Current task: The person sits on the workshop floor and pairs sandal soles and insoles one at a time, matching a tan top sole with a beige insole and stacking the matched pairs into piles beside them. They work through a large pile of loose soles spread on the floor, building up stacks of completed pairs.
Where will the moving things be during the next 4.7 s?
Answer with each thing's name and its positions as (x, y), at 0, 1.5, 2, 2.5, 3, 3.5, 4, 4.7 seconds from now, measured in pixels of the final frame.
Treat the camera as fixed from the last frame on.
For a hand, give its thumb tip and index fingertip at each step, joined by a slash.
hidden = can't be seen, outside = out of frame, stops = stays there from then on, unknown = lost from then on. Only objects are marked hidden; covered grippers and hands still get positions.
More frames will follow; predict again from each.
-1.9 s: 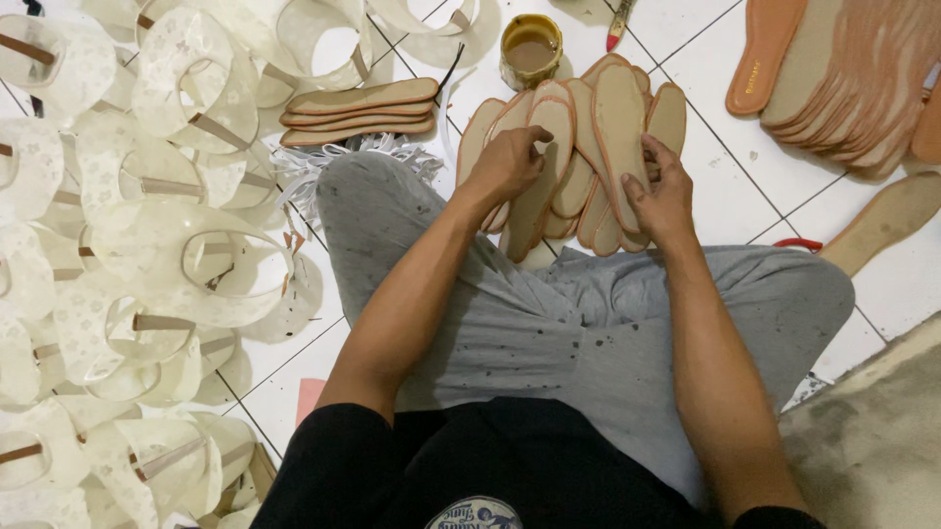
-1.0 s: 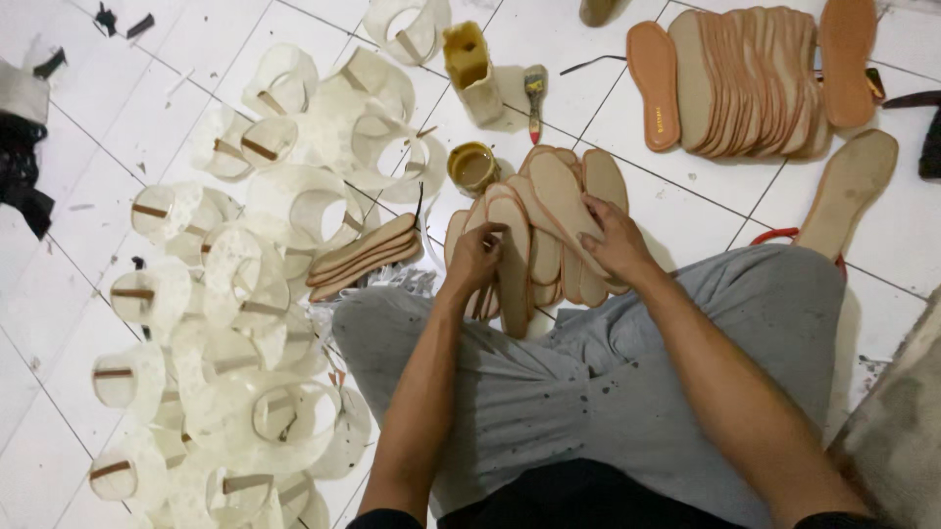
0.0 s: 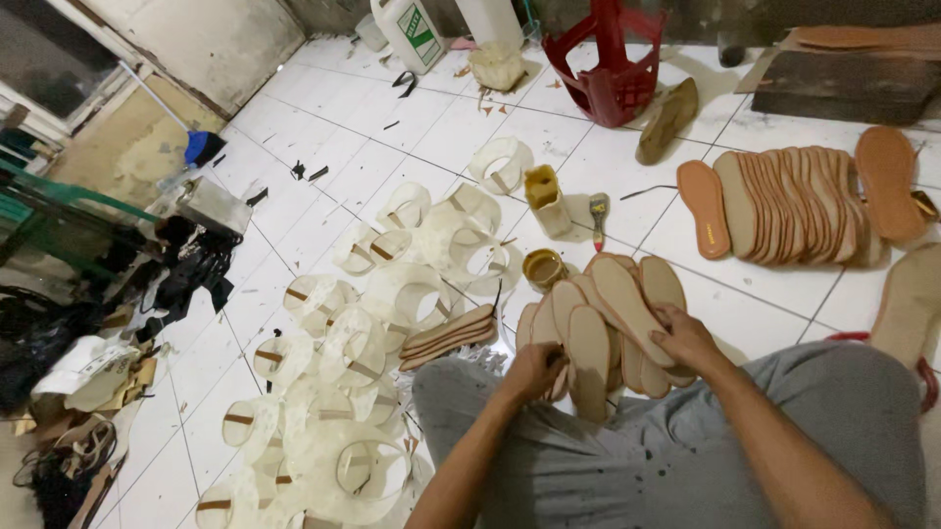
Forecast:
right hand: (643, 331)/(648, 298) (624, 334)/(630, 296) stops

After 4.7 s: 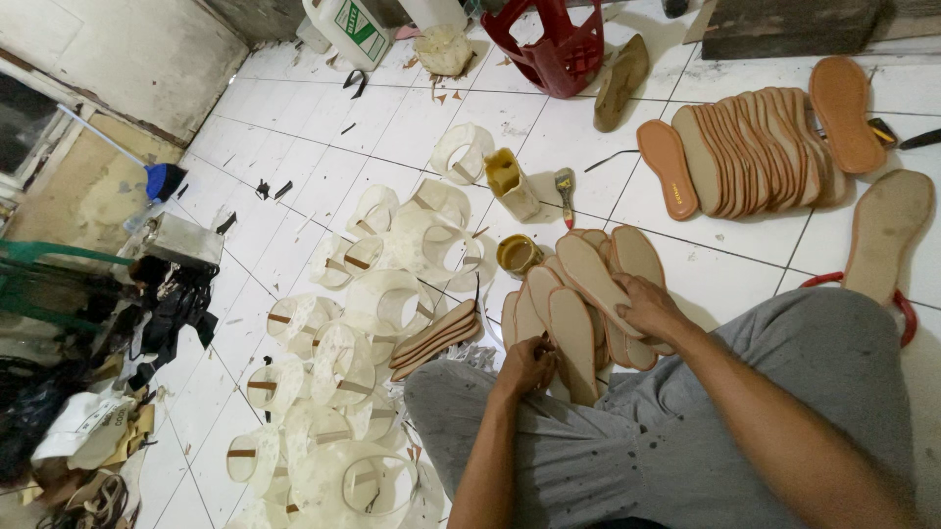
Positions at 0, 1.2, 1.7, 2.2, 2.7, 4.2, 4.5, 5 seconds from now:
left hand: (548, 352)/(549, 347) (553, 357)/(552, 354) (592, 412)/(585, 405) (598, 394)/(588, 398) (602, 389)/(591, 394) (614, 403)/(600, 403) (609, 398)/(609, 397) (613, 403)/(609, 399)

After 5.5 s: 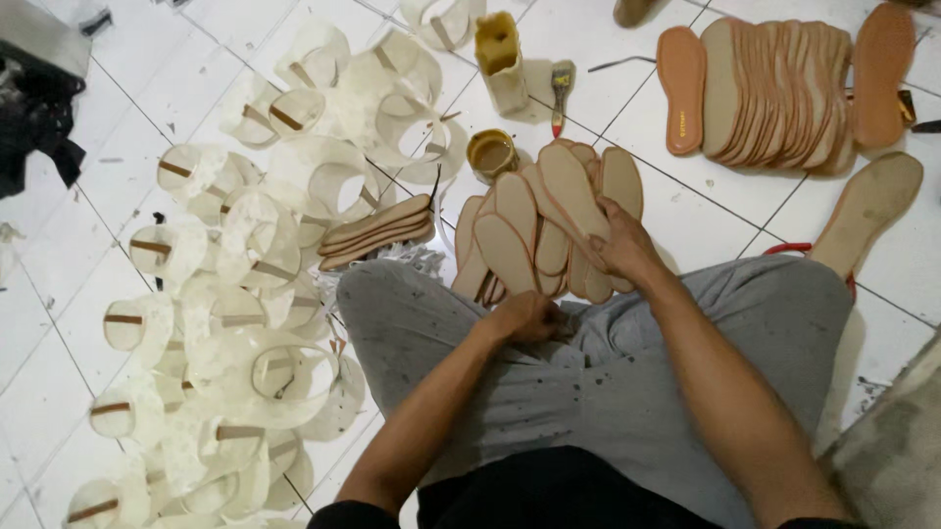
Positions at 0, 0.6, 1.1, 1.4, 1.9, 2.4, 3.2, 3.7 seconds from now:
bunch of beige insoles with tan edges: (575, 209) (599, 209) (615, 224) (627, 222) (639, 203) (605, 195) (606, 186) (602, 196)
beige insole with tan edge: (510, 267) (519, 277) (513, 273) (513, 273) (513, 273) (525, 271) (543, 263) (537, 240)
left hand: (558, 329)/(555, 325) (515, 217)/(518, 205) (557, 233)/(557, 230) (565, 236)/(568, 229) (558, 199)/(554, 194) (528, 213)/(517, 198) (556, 233)/(543, 203) (546, 204)/(535, 180)
right hand: (588, 238)/(601, 194) (616, 247)/(632, 198) (631, 258)/(645, 216) (639, 249)/(653, 211) (659, 221)/(667, 190) (616, 243)/(635, 172) (608, 231)/(628, 163) (605, 238)/(622, 165)

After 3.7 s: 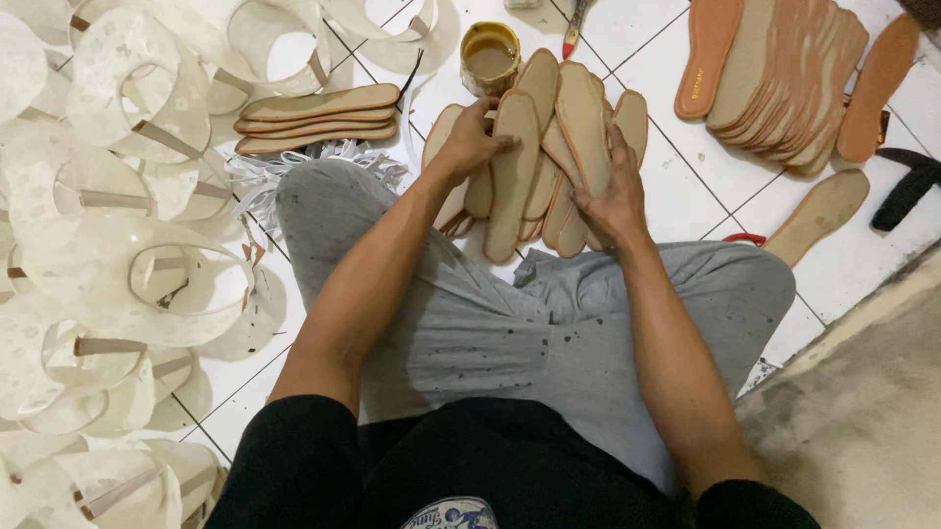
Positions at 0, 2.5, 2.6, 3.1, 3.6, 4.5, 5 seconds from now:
bunch of beige insoles with tan edges: (584, 140) (559, 131) (560, 129) (570, 130) (583, 127) (561, 121) (546, 131)
beige insole with tan edge: (510, 173) (617, 191) (617, 191) (522, 192) (526, 170) (513, 134) (495, 114)
left hand: (525, 134)/(516, 101) (498, 194)/(499, 152) (480, 96)/(486, 48) (518, 191)/(490, 138) (527, 184)/(511, 147) (529, 144)/(532, 119) (514, 132)/(520, 104)
right hand: (572, 186)/(616, 112) (551, 177)/(600, 119) (550, 173)/(600, 114) (558, 171)/(607, 110) (569, 165)/(624, 111) (541, 186)/(616, 123) (531, 192)/(608, 122)

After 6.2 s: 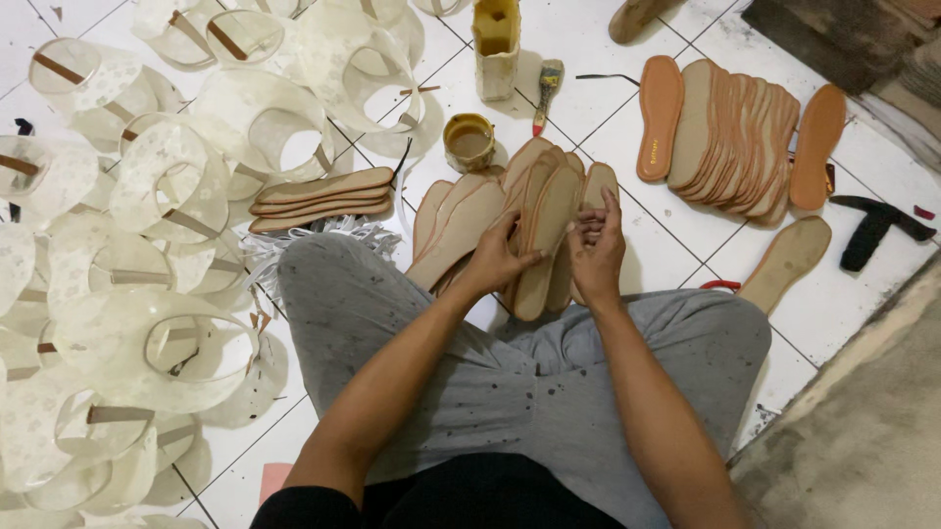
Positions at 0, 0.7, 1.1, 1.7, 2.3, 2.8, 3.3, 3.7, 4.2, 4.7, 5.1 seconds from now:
bunch of beige insoles with tan edges: (548, 235) (537, 248) (595, 204) (595, 216) stops
beige insole with tan edge: (529, 228) (516, 233) (577, 196) (581, 204) stops
fanned pile of beige insoles: (456, 231) (472, 212) (536, 218) (534, 204) stops
left hand: (544, 254)/(526, 206) (476, 234)/(451, 207) (512, 262)/(516, 229) (498, 272)/(504, 258) stops
right hand: (572, 226)/(606, 188) (538, 238)/(585, 191) (579, 217)/(632, 180) (516, 250)/(512, 228) stops

